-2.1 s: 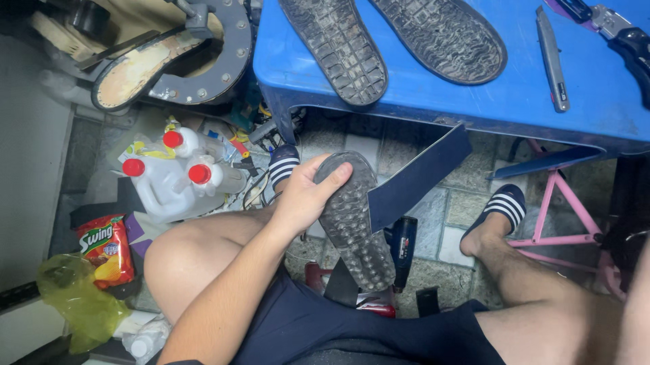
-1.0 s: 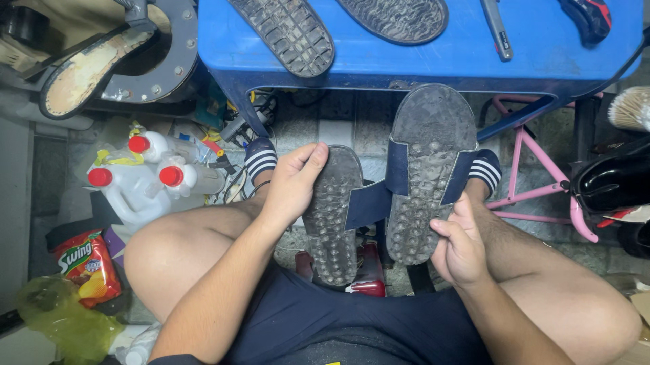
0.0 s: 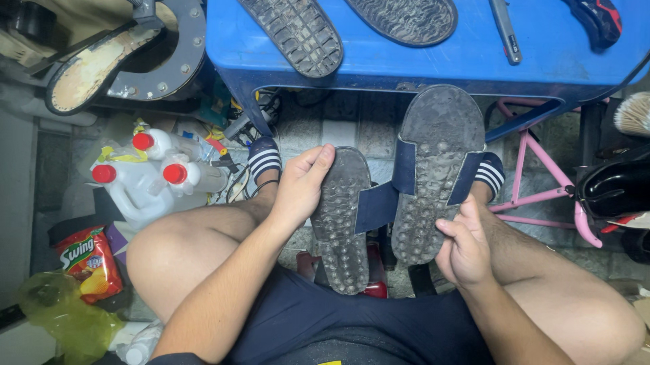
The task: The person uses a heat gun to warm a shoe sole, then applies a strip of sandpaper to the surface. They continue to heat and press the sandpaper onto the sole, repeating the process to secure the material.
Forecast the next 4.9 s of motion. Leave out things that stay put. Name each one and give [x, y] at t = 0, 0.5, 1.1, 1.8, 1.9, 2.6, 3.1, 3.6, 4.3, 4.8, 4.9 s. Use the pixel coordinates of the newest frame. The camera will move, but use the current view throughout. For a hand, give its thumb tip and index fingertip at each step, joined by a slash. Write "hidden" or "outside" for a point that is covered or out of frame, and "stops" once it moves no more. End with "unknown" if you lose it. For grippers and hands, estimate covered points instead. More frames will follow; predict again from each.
dark sandal sole with loose navy strap: [341, 219] [341, 218] [337, 214] [355, 212] [357, 215] [355, 231] [358, 233] [361, 223] [369, 205] [364, 191] [366, 189]
slide sandal with attached navy strap: [437, 172] [470, 159] hidden hidden hidden hidden hidden hidden hidden hidden hidden
left hand: [329, 150]/[345, 160] [328, 148]/[343, 162] [320, 144]/[337, 153] [350, 172]/[354, 167] [358, 180]/[360, 175] [360, 181]/[367, 179] [371, 184]/[375, 183] [371, 184]/[372, 167] [383, 221]/[376, 174] [377, 206]/[365, 161] [377, 205]/[365, 163]
right hand: [441, 223]/[445, 183] [468, 213]/[479, 173] [548, 78]/[556, 68] [379, 204]/[390, 175] [381, 212]/[387, 192] [391, 230]/[388, 216] [386, 229]/[381, 214] [394, 208]/[384, 191] [406, 196]/[396, 177] [406, 185]/[435, 152] [406, 186]/[444, 150]

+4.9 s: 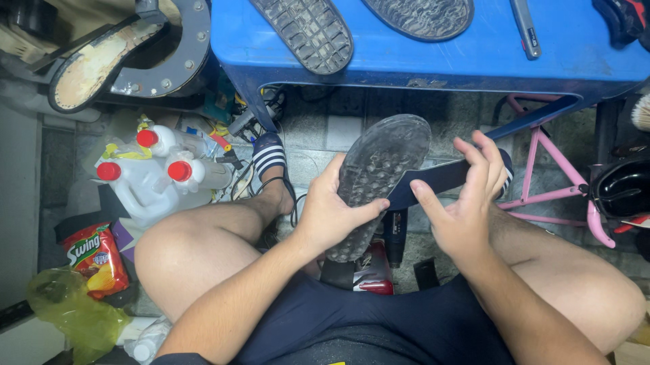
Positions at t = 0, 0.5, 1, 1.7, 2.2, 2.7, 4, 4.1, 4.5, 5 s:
dark sandal sole with loose navy strap: [374, 188] [382, 200] [387, 210] [407, 196] [415, 221] [415, 220] [376, 198] [369, 212] [325, 215] [328, 231]
left hand: [385, 204]/[373, 161] [395, 218]/[383, 160] [397, 230]/[387, 171] [399, 231]/[386, 198] [343, 157]/[356, 146] [378, 201]/[397, 175] [342, 189]/[340, 178] [340, 227]/[322, 203] [335, 197]/[316, 184] [333, 204]/[290, 164]
right hand: [416, 184]/[456, 147] [420, 203]/[430, 150] [429, 213]/[415, 170] [413, 205]/[417, 158] [447, 198]/[435, 171] [445, 188]/[447, 166] [405, 218]/[414, 179] [404, 232]/[409, 188] [393, 231]/[369, 203] [385, 215]/[373, 189]

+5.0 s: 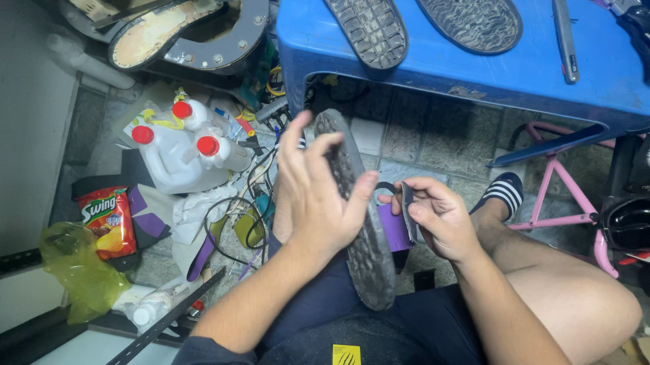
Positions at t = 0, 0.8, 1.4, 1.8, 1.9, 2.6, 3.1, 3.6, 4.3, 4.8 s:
dark sandal sole with loose navy strap: [361, 213] [389, 193] [398, 188] [397, 190] [397, 187] [376, 163] [377, 160] [377, 157] [381, 155] [425, 162]
left hand: [378, 184]/[344, 140] [417, 180]/[410, 99] [424, 188]/[431, 112] [424, 203]/[429, 129] [423, 199]/[425, 129] [408, 173]/[391, 120] [412, 172]/[387, 118] [416, 169]/[387, 118] [424, 184]/[384, 119] [416, 181]/[424, 140]
right hand: [411, 208]/[401, 183] [431, 212]/[429, 199] [420, 213]/[431, 202] [422, 213]/[432, 200] [422, 211]/[431, 198] [414, 213]/[409, 183] [419, 199]/[419, 165] [425, 196]/[427, 169] [423, 195]/[431, 173] [423, 185]/[445, 182]

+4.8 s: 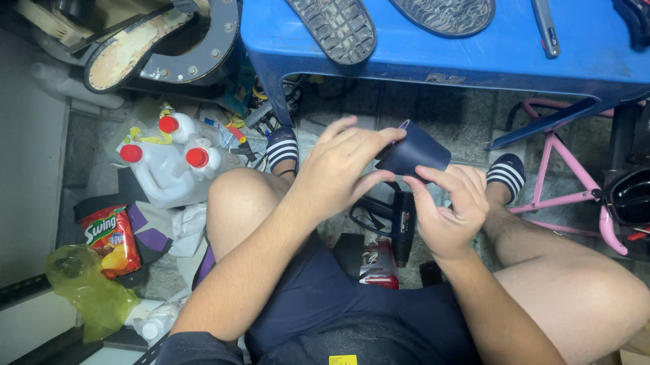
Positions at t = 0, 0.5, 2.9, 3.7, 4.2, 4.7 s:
dark sandal sole with loose navy strap: [404, 157] [393, 149] [491, 202] [347, 235] [400, 245] [480, 205]
slide sandal with attached navy strap: hidden hidden hidden [341, 146] [448, 63] [537, 5]
left hand: [396, 178]/[398, 136] [368, 170]/[384, 156] unknown
right hand: [407, 181]/[428, 176] [390, 180]/[401, 198] [505, 250]/[510, 273] [365, 280]/[379, 290] [418, 260]/[414, 247] [490, 227]/[505, 217]

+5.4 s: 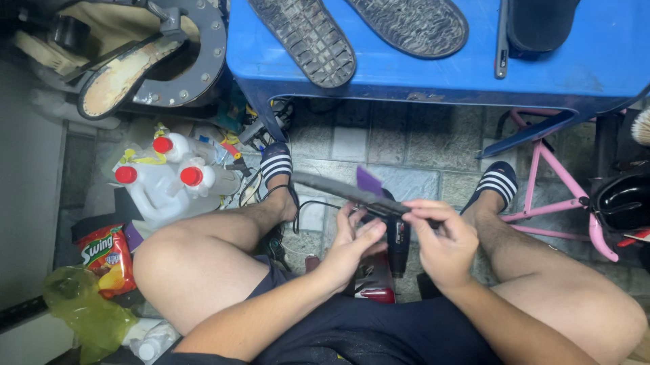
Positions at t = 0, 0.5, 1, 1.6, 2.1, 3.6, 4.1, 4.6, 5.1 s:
dark sandal sole with loose navy strap: [361, 197] [368, 174] [365, 168] [331, 167] [319, 168] [325, 151] [324, 151] [327, 154] [328, 156]
blue heat gun: [398, 243] [398, 243] [398, 243] [399, 227] [408, 228] [437, 189] [405, 198] [412, 184] [401, 195]
left hand: [376, 224]/[359, 201] [369, 211]/[349, 187] [361, 199]/[348, 170] [336, 191]/[317, 177] [324, 186]/[308, 173] [317, 167]/[306, 139] [316, 163]/[306, 138] [319, 166]/[317, 152] [319, 167]/[317, 154]
right hand: [410, 216]/[414, 211] [404, 197]/[407, 193] [395, 198]/[395, 186] [375, 212]/[370, 226] [392, 209]/[378, 216] [428, 228]/[431, 234] [409, 230]/[418, 214] [414, 215]/[417, 204] [409, 225]/[413, 215]

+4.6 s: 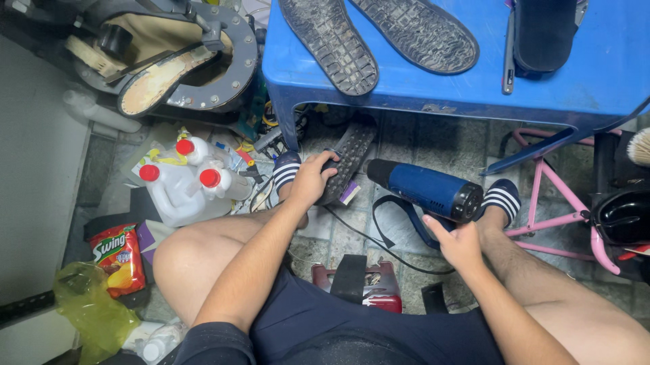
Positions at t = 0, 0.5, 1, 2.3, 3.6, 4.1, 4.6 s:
blue heat gun: [427, 190] [416, 200] [414, 200] [418, 189] [428, 185] [413, 195] [404, 201]
right hand: [426, 219]/[429, 210] [421, 229]/[424, 221] [419, 229]/[421, 221] [417, 220]/[420, 210] [426, 217]/[429, 209] [420, 226]/[425, 218] [413, 230]/[414, 221]

